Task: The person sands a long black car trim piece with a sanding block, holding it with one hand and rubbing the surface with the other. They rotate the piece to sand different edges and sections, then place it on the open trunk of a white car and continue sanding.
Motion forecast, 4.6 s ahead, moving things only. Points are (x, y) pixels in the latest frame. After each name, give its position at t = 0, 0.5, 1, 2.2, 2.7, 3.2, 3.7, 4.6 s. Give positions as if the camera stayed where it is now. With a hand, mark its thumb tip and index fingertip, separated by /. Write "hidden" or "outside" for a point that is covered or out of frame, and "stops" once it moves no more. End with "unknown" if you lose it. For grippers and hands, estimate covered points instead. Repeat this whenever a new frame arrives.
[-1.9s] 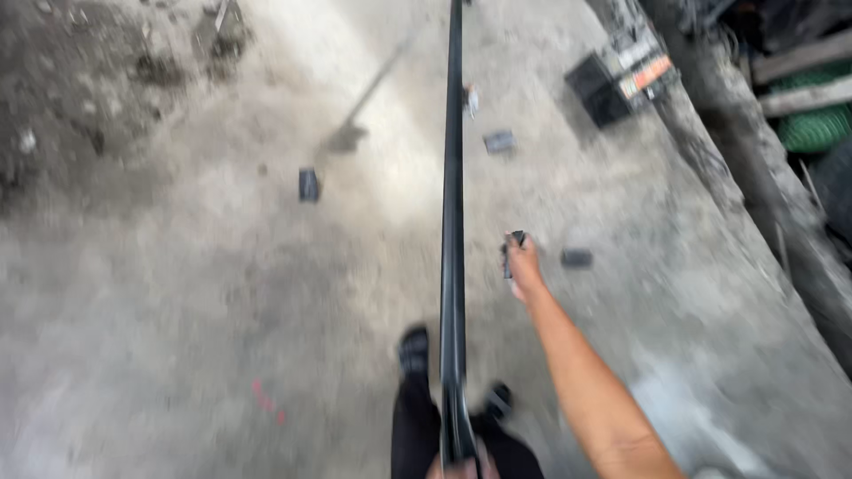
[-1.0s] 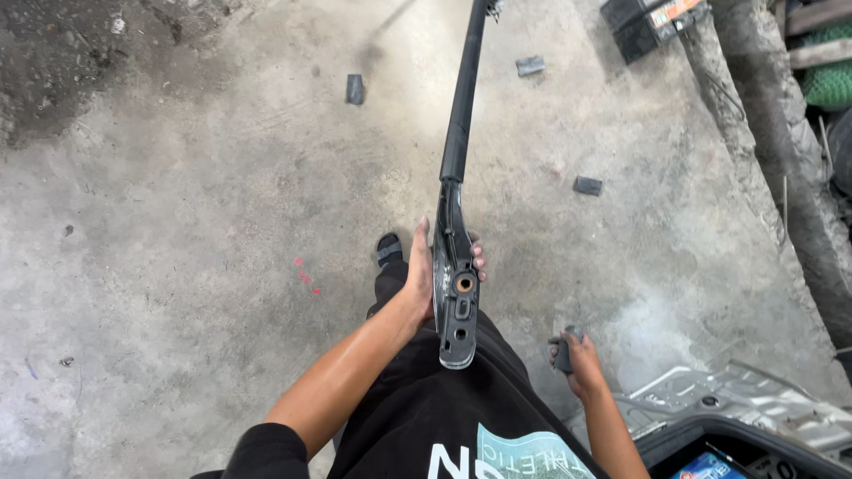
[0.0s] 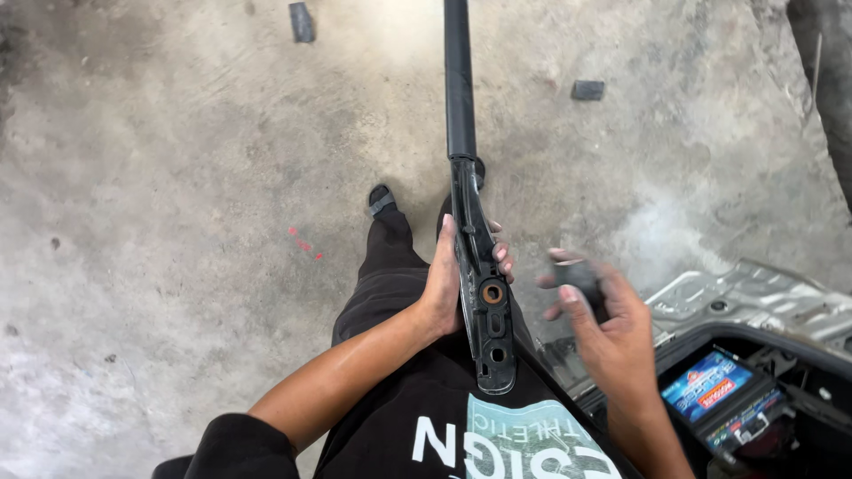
long black car trim piece: (465, 180) (447, 184) (457, 181) (494, 177) (474, 185) (483, 195) (490, 194) (493, 197)
grey sandpaper-wrapped sanding block: (578, 286) (551, 301) (503, 262) (601, 272) (550, 301) (572, 357) (550, 316) (520, 296)
left hand: (444, 212)/(495, 233) (429, 216)/(479, 250) (434, 221)/(487, 243) (477, 210)/(519, 235) (470, 217)/(504, 235) (499, 234)/(510, 238) (498, 240)/(526, 254) (495, 240)/(519, 251)
right hand: (563, 290)/(560, 260) (535, 301)/(544, 290) (500, 283)/(492, 248) (595, 297)/(605, 254) (551, 315)/(553, 289) (576, 361)/(565, 351) (541, 316)/(551, 299) (510, 303)/(515, 291)

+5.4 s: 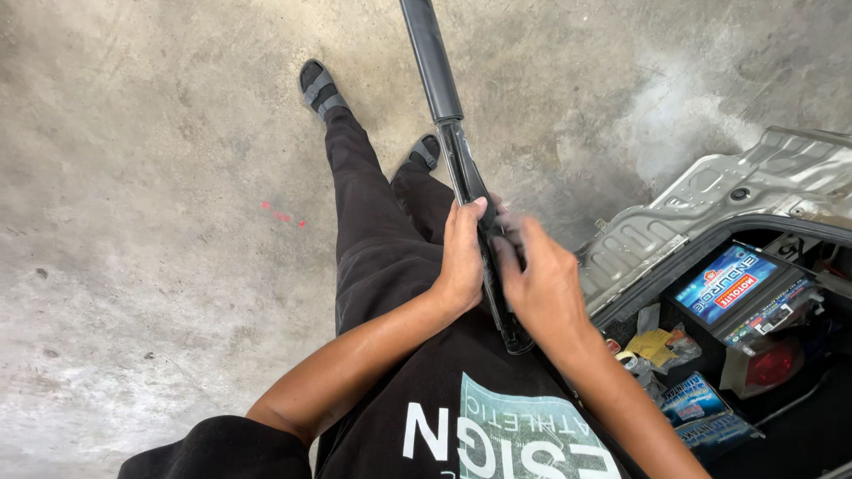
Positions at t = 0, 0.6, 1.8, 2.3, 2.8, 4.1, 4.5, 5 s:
long black car trim piece: (457, 153) (456, 149) (432, 151) (426, 153) (430, 147) (422, 132) stops
grey sandpaper-wrapped sanding block: (510, 246) (509, 246) (546, 302) (548, 299) (537, 291) (485, 267) (493, 247) (464, 237)
left hand: (478, 202)/(492, 203) (475, 199)/(491, 201) (448, 196)/(483, 198) (442, 194)/(477, 198) (449, 193)/(483, 197) (414, 192)/(475, 200) (414, 188)/(473, 200) (415, 184)/(475, 195)
right hand: (499, 236)/(504, 212) (496, 251)/(501, 230) (547, 309)/(566, 270) (531, 325)/(542, 268) (515, 298)/(537, 273) (477, 282)/(465, 246) (491, 272)/(478, 239) (468, 265)/(458, 230)

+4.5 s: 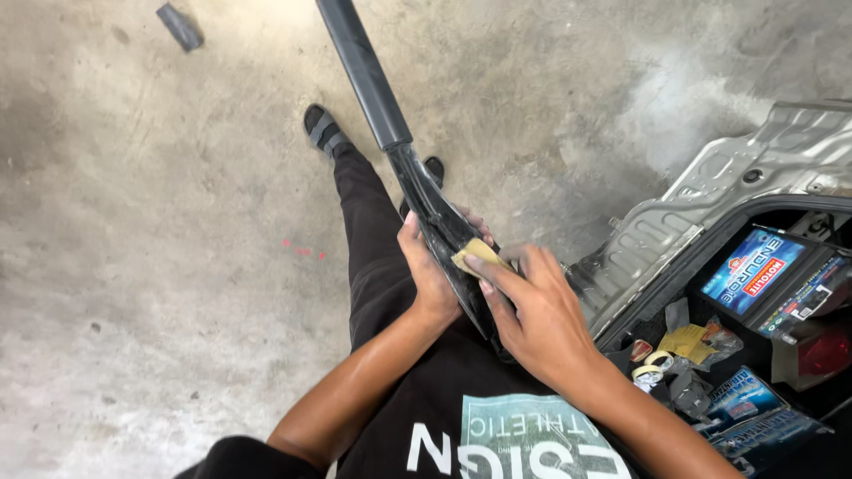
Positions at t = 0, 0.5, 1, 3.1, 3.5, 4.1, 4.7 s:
long black car trim piece: (403, 162) (406, 160) (406, 159) hidden (359, 32) (328, 164) (326, 168)
grey sandpaper-wrapped sanding block: (485, 263) (457, 256) (457, 253) hidden hidden (383, 293) (391, 328)
right hand: (485, 288)/(470, 257) (464, 283)/(451, 250) (469, 287)/(452, 252) unknown

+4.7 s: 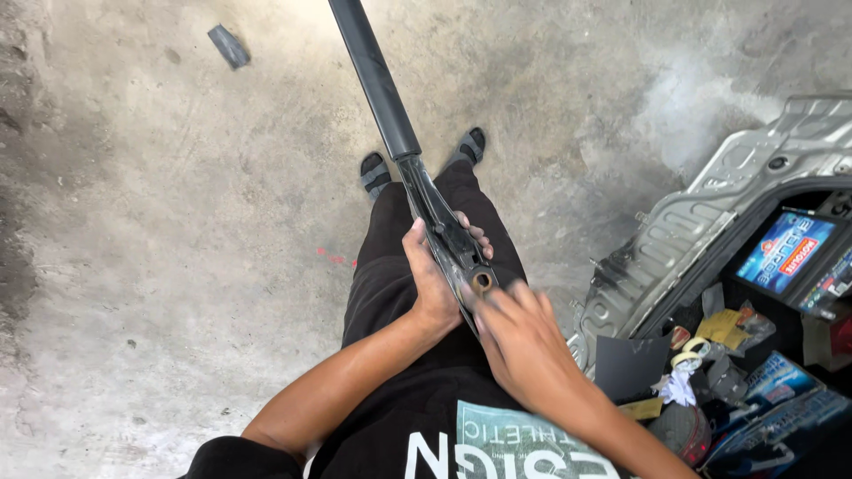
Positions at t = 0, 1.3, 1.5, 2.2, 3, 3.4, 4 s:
long black car trim piece: (409, 162) (393, 162) (394, 159) (391, 152) (391, 156) (388, 156) (392, 168)
grey sandpaper-wrapped sanding block: (482, 306) (469, 283) (465, 274) (442, 253) (451, 277) (440, 256) (452, 288)
left hand: (414, 219)/(466, 225) (386, 207)/(446, 212) (390, 205)/(448, 210) (393, 200)/(449, 208) (392, 206)/(446, 214) (384, 205)/(441, 213) (389, 223)/(444, 225)
right hand: (476, 315)/(461, 278) (469, 303)/(455, 276) (464, 289)/(460, 269) (451, 289)/(442, 262) (454, 297)/(439, 262) (447, 295)/(436, 266) (457, 311)/(443, 278)

